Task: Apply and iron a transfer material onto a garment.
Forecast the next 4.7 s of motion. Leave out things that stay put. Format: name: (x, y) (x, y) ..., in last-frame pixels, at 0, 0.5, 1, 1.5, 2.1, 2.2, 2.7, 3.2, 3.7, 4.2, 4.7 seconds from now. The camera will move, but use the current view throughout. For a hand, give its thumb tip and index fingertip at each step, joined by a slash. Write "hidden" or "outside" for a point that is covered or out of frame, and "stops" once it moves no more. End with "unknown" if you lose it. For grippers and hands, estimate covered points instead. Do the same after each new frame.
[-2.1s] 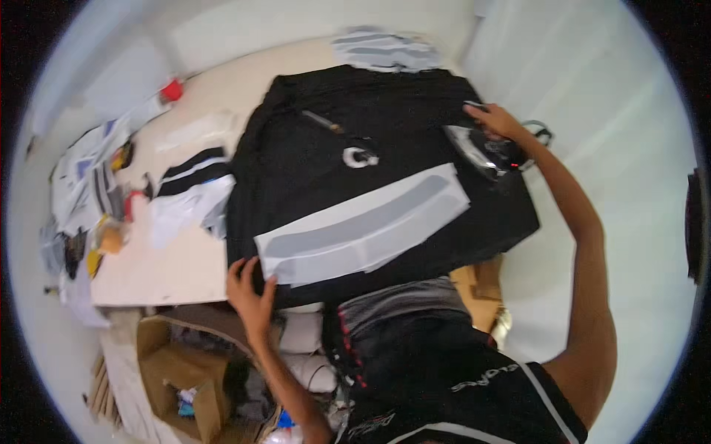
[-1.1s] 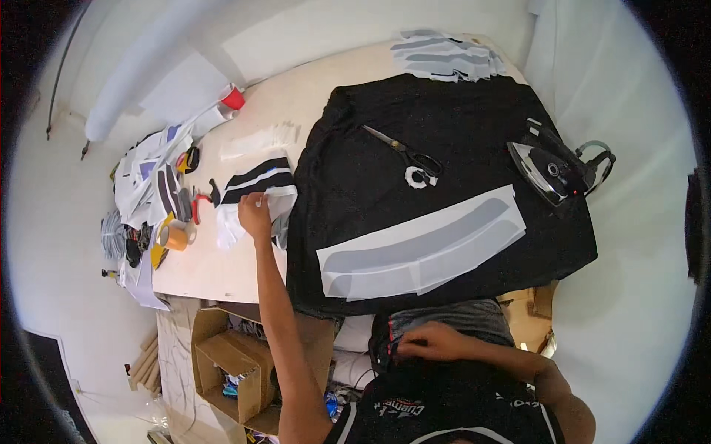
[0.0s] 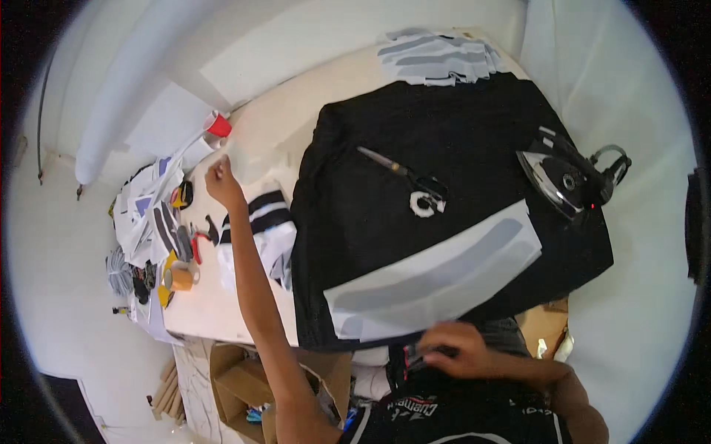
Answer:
long translucent white strip: (247, 159) (325, 300) (364, 296) (401, 307) (398, 357) (384, 357) (350, 345) (349, 337) (372, 350) (343, 365) (320, 317)
left hand: (224, 156)/(226, 163) (261, 295)/(278, 300) (305, 320)/(297, 270) (385, 302)/(369, 276) (185, 335)/(179, 320) (162, 324)/(157, 313) (136, 305)/(133, 304) (152, 316)/(148, 310) (175, 329)/(176, 318) (189, 325)/(192, 325) (196, 298)/(195, 292)
right hand: (424, 362)/(420, 348) (345, 295)/(355, 262) (402, 294)/(397, 280) (436, 279)/(399, 287) (491, 375)/(461, 319) (488, 369)/(461, 335) (467, 362)/(462, 354) (460, 340)/(453, 332) (500, 367)/(481, 348) (463, 385)/(452, 360) (437, 315)/(416, 325)

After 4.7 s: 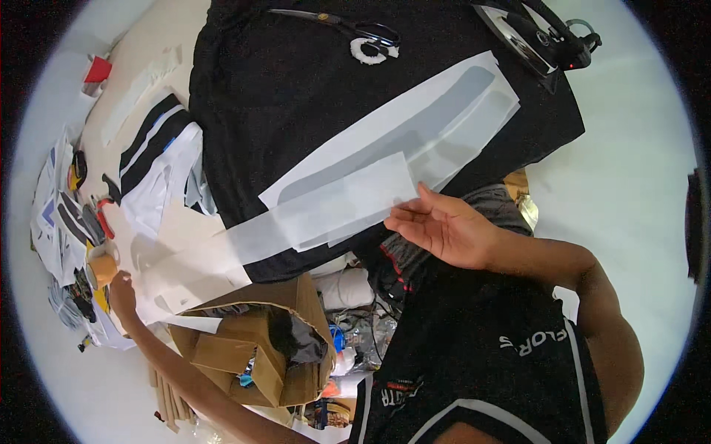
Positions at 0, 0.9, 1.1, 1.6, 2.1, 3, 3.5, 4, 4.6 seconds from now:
black-handled scissors: (337, 22) (337, 22) (337, 22) (337, 22) (336, 22) (373, 244) (409, 148) (375, 38) (372, 38)
long translucent white strip: (264, 235) (242, 245) (238, 246) (231, 248) (261, 237) (279, 230) (214, 307) outside (346, 331)
small translucent white patch: hidden hidden hidden hidden hidden (293, 182) (312, 143) stops
left hand: (127, 282)/(124, 275) (180, 259)/(174, 253) (183, 252)/(180, 244) (212, 244)/(204, 231) (266, 227)/(255, 223) (258, 214)/(251, 219) (183, 308)/(180, 310) unknown
right hand: (422, 186)/(398, 204) (339, 235)/(328, 247) (339, 233)/(328, 246) (367, 40)/(364, 22) (357, 40)/(360, 31) (413, 301)/(420, 284) (430, 217)/(442, 202) (397, 72)/(411, 52) (395, 323)/(386, 307)

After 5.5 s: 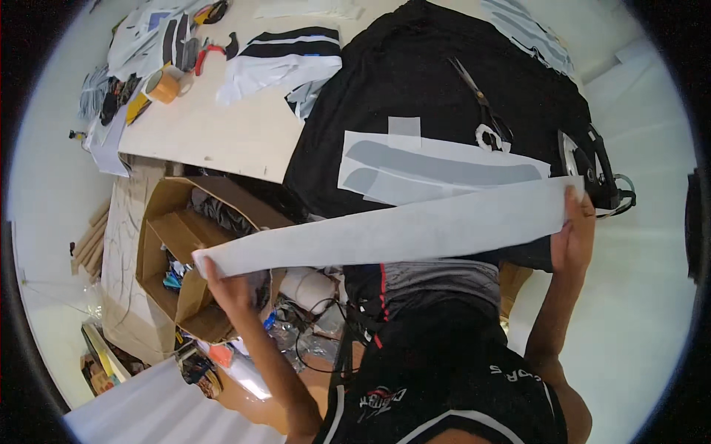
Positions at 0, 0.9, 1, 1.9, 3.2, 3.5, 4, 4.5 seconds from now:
long translucent white strip: (391, 234) (273, 172) (278, 170) (274, 140) (275, 103) (291, 99) stops
small translucent white patch: (404, 132) (404, 132) (404, 132) (404, 132) (404, 132) (407, 128) (372, 146) (355, 170)
left hand: (203, 258)/(203, 244) (123, 138)/(133, 138) (132, 140)/(140, 140) (217, 138)/(216, 118) (277, 116)/(276, 98) (341, 140)/(337, 126) (361, 137)/(359, 145) (340, 160)/(337, 170)
right hand: (572, 193)/(562, 181) (408, 158)/(411, 172) (406, 161)/(411, 173) (371, 170)/(379, 163) (410, 129)/(415, 119) (410, 133)/(416, 125) (379, 152)/(382, 129) unknown

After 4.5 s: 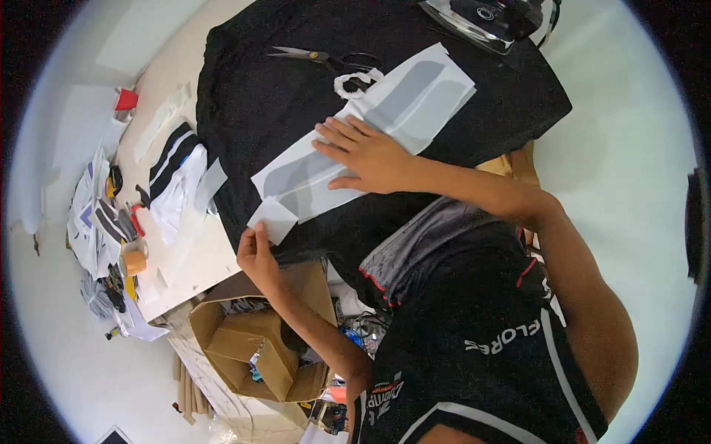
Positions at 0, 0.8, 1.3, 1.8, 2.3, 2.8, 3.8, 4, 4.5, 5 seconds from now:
black and chrome steam iron: (482, 18) (482, 18) (482, 18) (482, 18) (482, 18) (482, 18) (478, 20) (485, 17) (339, 103) (313, 172)
small translucent white patch: (273, 220) (278, 213) (300, 209) (295, 203) (290, 207) (301, 192) (299, 193) (299, 193) (299, 193) hidden
white fabric with gray collar shapes: (366, 142) (379, 132) (378, 134) (387, 132) (384, 131) (391, 140) stops
left hand: (257, 224)/(264, 230) (261, 217)/(269, 227) (281, 211)/(284, 223) (278, 208)/(282, 215) (271, 208)/(270, 208) (283, 191)/(279, 192) (258, 248)/(258, 243) (245, 273)/(244, 269) (253, 303)/(246, 291) (277, 320)/(272, 309)

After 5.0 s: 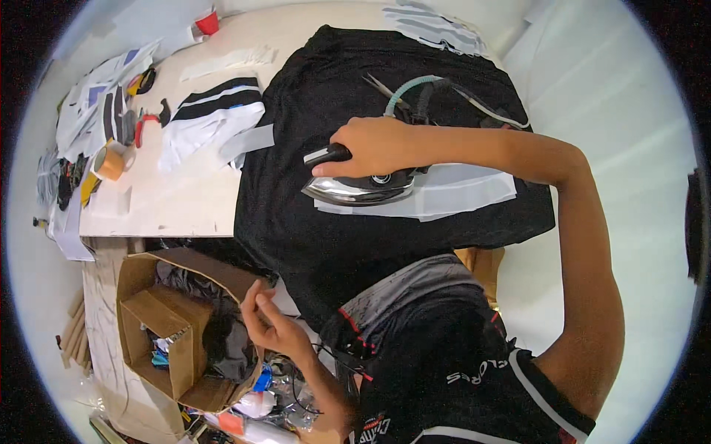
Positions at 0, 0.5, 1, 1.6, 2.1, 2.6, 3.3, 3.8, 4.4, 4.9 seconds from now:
black and chrome steam iron: (367, 181) (364, 194) (368, 180) (372, 175) (364, 194) (364, 192) (360, 193) (359, 194) (370, 199) (427, 203)
left hand: (255, 298)/(253, 286) (263, 296)/(262, 286) (283, 297)/(281, 287) (319, 283)/(320, 275) (308, 290)/(307, 281) (283, 198)/(302, 178) (303, 188)/(323, 177) (305, 192)/(322, 177) (302, 189)/(318, 176) (337, 215)/(337, 201)
right hand: (320, 176)/(353, 154) (331, 196)/(354, 172) (338, 172)/(355, 152) (348, 157)/(367, 145) (332, 194)/(346, 166) (335, 194)/(350, 164) (336, 187)/(354, 172) (338, 185)/(354, 172) (392, 204)/(388, 178) (472, 242)/(461, 193)

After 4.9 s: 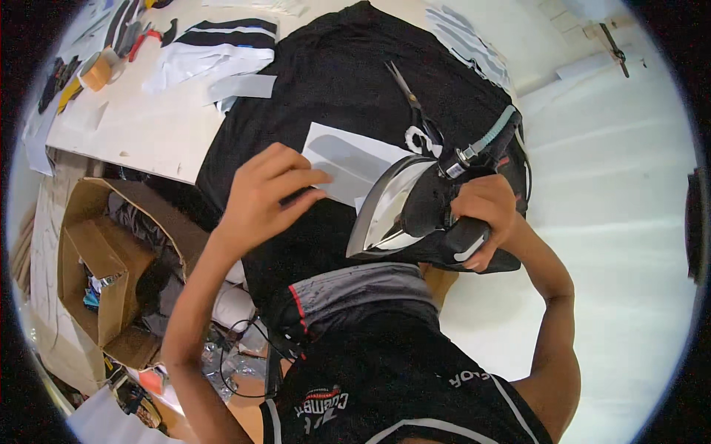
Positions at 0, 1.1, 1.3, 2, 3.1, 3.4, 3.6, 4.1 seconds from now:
black and chrome steam iron: (417, 211) (455, 227) (458, 227) (493, 229) (464, 212) (462, 213) (456, 209) (437, 191)
small translucent white patch: (344, 189) (380, 219) (386, 224) (327, 181) (331, 175) (320, 170) (316, 171) (315, 173)
left hand: (318, 194)/(325, 179) (383, 230)/(391, 211) (380, 232)/(388, 222) (322, 156)/(318, 164) (327, 156)/(329, 139) (306, 164)/(306, 146) (301, 164)/(303, 146) (298, 163)/(301, 145)
right hand: (453, 265)/(457, 213) (502, 276)/(503, 224) (509, 276)/(507, 221) (549, 261)/(533, 216) (509, 193)/(518, 174) (498, 200)/(502, 198) (489, 194)/(494, 194) (448, 154)/(459, 144)

